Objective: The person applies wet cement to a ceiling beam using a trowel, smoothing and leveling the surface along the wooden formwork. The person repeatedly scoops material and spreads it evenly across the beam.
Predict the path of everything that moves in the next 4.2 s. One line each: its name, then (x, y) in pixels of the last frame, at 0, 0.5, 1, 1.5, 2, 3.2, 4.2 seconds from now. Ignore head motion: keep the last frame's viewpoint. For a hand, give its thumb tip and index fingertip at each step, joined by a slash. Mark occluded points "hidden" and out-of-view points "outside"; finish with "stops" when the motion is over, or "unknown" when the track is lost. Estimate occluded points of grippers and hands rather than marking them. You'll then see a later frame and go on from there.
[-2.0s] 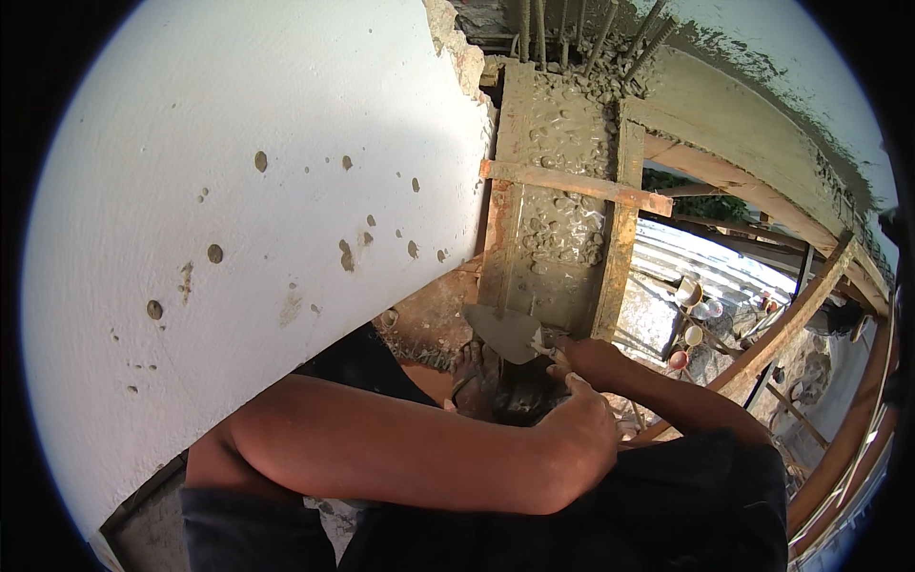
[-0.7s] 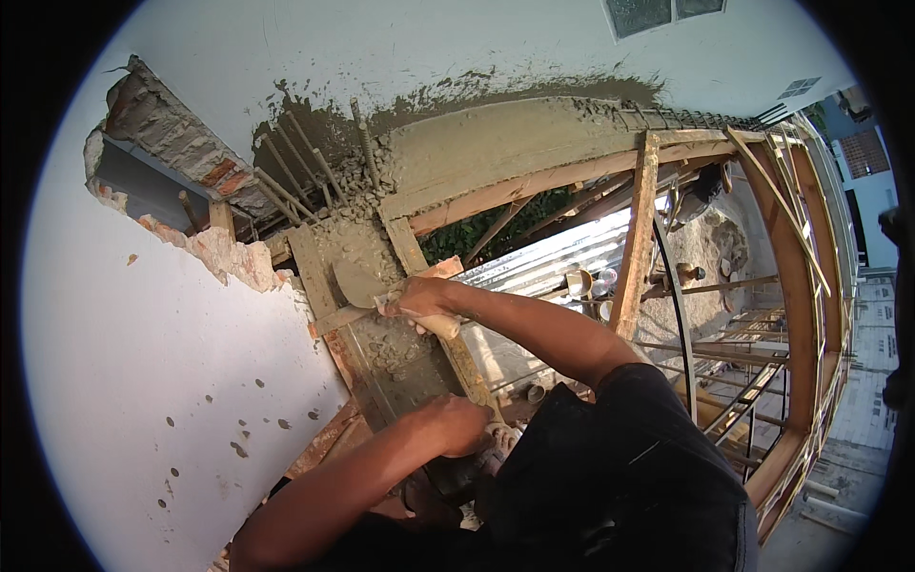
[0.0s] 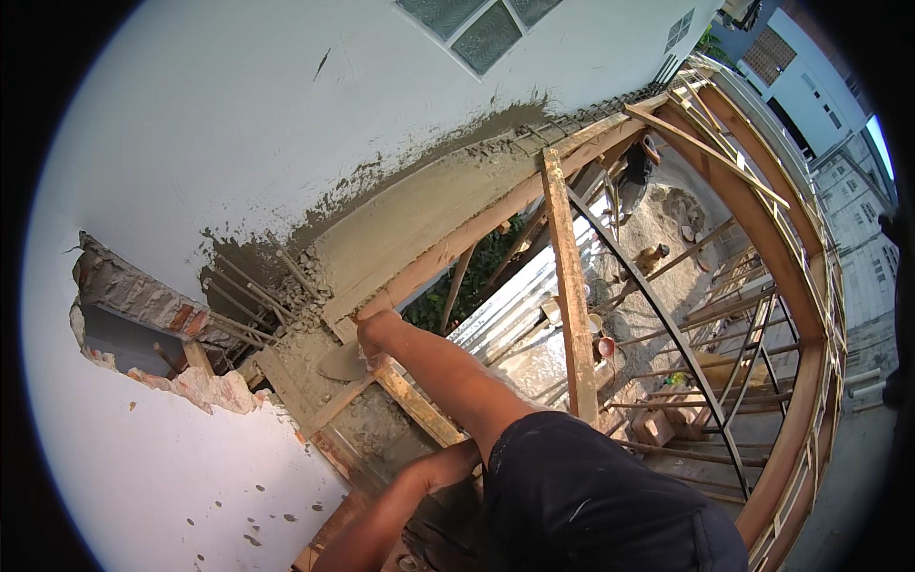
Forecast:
left hand: (490, 457)/(500, 441) (504, 527)/(497, 495) (458, 540)/(448, 491) (460, 555)/(461, 506) (476, 563)/(469, 512) (475, 566)/(471, 518) unknown
right hand: (374, 369)/(375, 351) (382, 358)/(376, 343) (385, 352)/(383, 338) (391, 358)/(392, 345) (393, 359)/(392, 344) unknown

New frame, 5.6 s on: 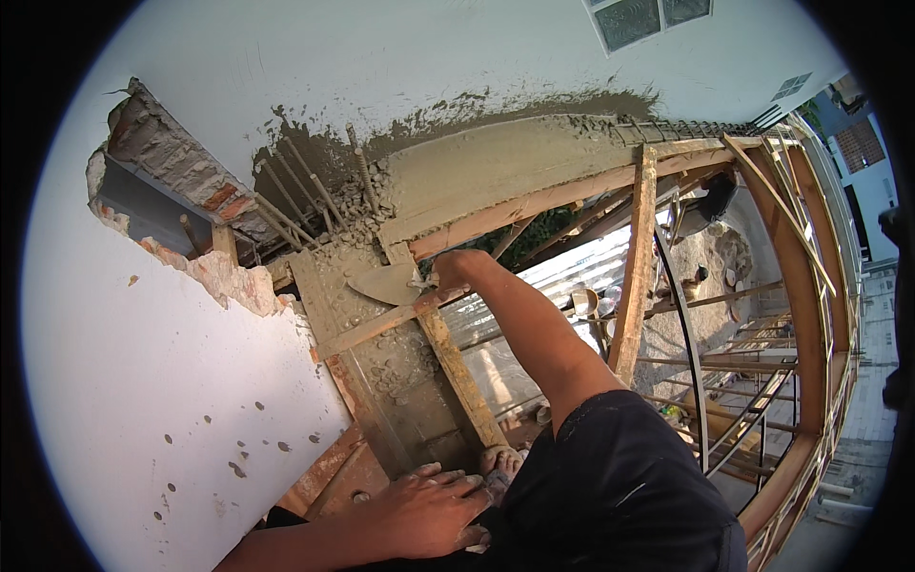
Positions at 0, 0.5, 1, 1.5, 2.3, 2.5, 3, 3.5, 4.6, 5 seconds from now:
steel trowel with wooden handle: (405, 283) (471, 218) (576, 153) (565, 132) (555, 136) (549, 136) (560, 131) (554, 136) (432, 188) (516, 166)
left hand: (484, 529)/(487, 485) (434, 322)/(409, 299) unknown
right hand: (445, 299)/(451, 283) (513, 244)/(517, 235) (589, 169)/(589, 175) (566, 132)/(566, 140) (563, 138)/(561, 147) (551, 141)/(550, 147) (560, 139)/(558, 148) (560, 142)/(559, 153) (456, 208)/(461, 195) (527, 186)/(537, 175)

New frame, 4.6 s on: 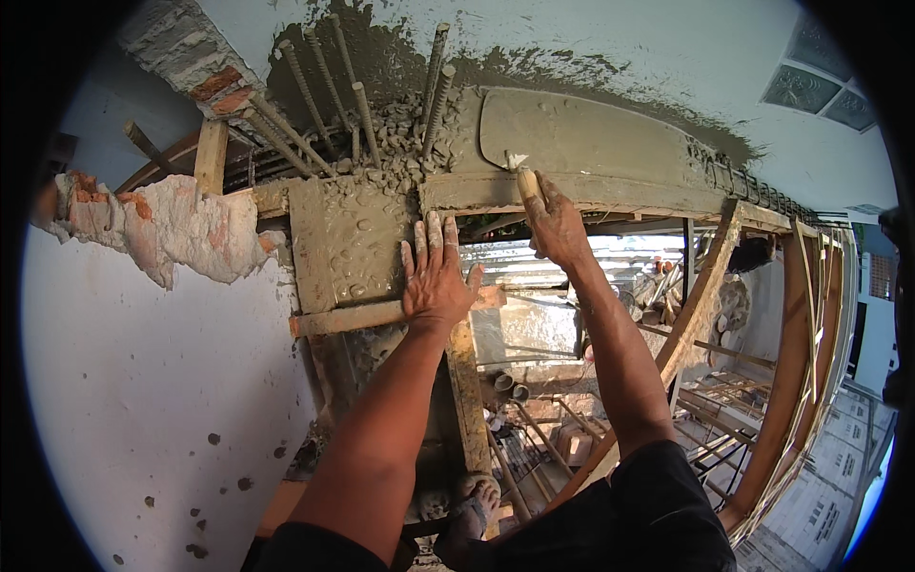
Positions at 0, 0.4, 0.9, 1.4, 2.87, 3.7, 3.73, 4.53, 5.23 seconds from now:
steel trowel with wooden handle: (510, 152) (617, 167) (604, 177) (462, 236) (371, 276) stops
left hand: (477, 265)/(446, 217) (477, 265)/(449, 216) (471, 265)/(449, 212) (376, 252)/(348, 214) (356, 278)/(364, 292) (361, 272)/(370, 290) stops
right hand: (535, 191)/(542, 173) (623, 198)/(634, 187) (600, 228)/(621, 199) (462, 305)/(460, 292) (436, 271)/(436, 255) (460, 247)/(456, 236) (461, 247)/(457, 236) (469, 261)/(464, 249) (462, 253)/(455, 244)

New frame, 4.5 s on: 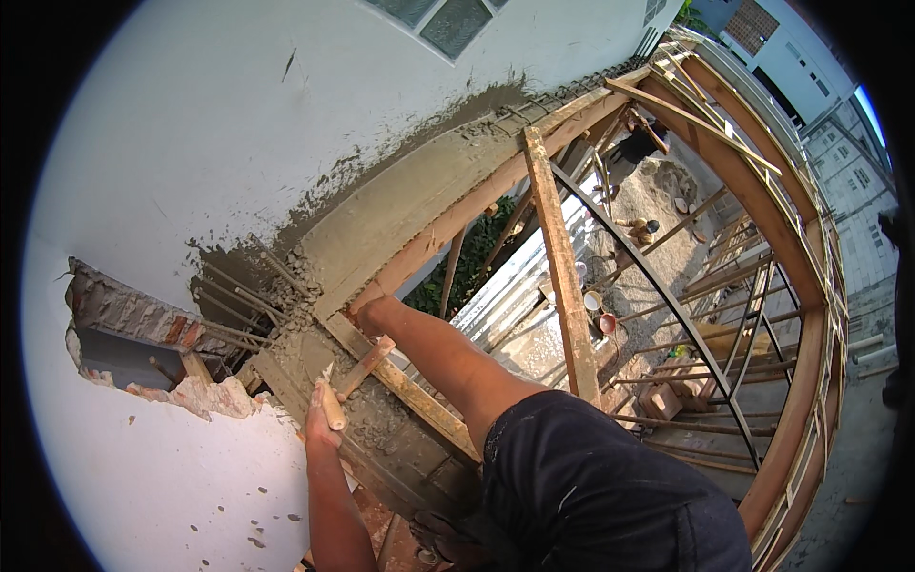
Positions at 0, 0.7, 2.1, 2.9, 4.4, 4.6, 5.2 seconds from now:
steel trowel with wooden handle: (325, 376) (324, 375) (324, 372) (317, 348) (339, 319) (341, 306) (382, 237)
left hand: (316, 381)/(331, 388) (318, 381)/(333, 387) (319, 378)/(333, 385) (327, 360)/(341, 361) (359, 396)/(335, 385) (359, 396)/(334, 385) (374, 404)/(337, 386)
right hand: (373, 332)/(370, 329) (371, 332)/(367, 330) (372, 335)/(369, 331) (315, 364)/(339, 371) (352, 343)/(357, 339) (363, 306)/(373, 316) (390, 255)/(388, 264)

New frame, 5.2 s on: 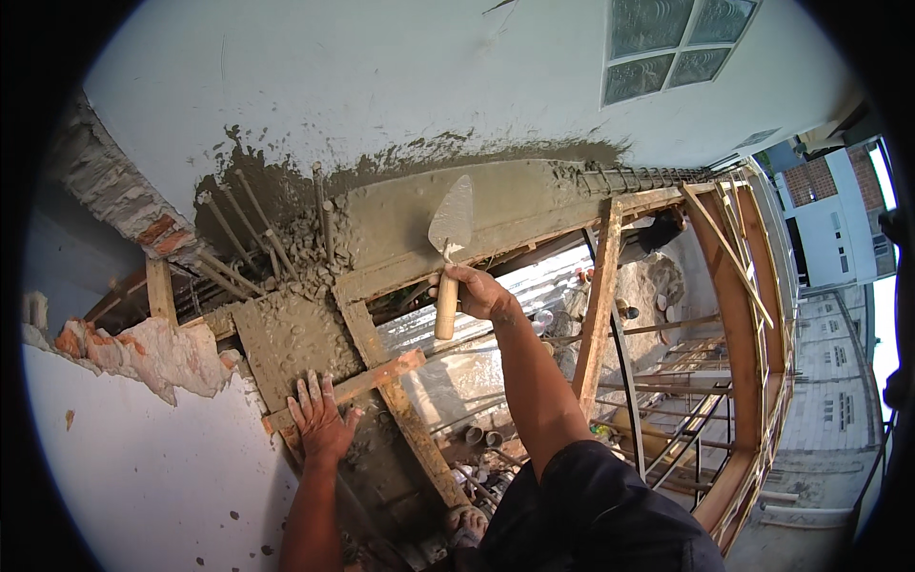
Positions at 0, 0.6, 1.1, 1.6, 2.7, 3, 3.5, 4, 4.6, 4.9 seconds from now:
steel trowel with wooden handle: (449, 242) (429, 248) (416, 248) (405, 253) (361, 274) (364, 274) (367, 271) (367, 270) (372, 274) (373, 274)
left hand: (358, 412)/(322, 376) (352, 412)/(318, 373) (343, 405)/(310, 368) stops
right hand: (450, 267)/(439, 272) (415, 255)/(408, 268) (393, 260)/(395, 277) (378, 259)/(378, 274) (358, 310)/(348, 299) (358, 314)/(350, 302) (361, 316)/(355, 306) (348, 296)/(355, 298) (362, 305)/(360, 299) (363, 310)/(365, 305)

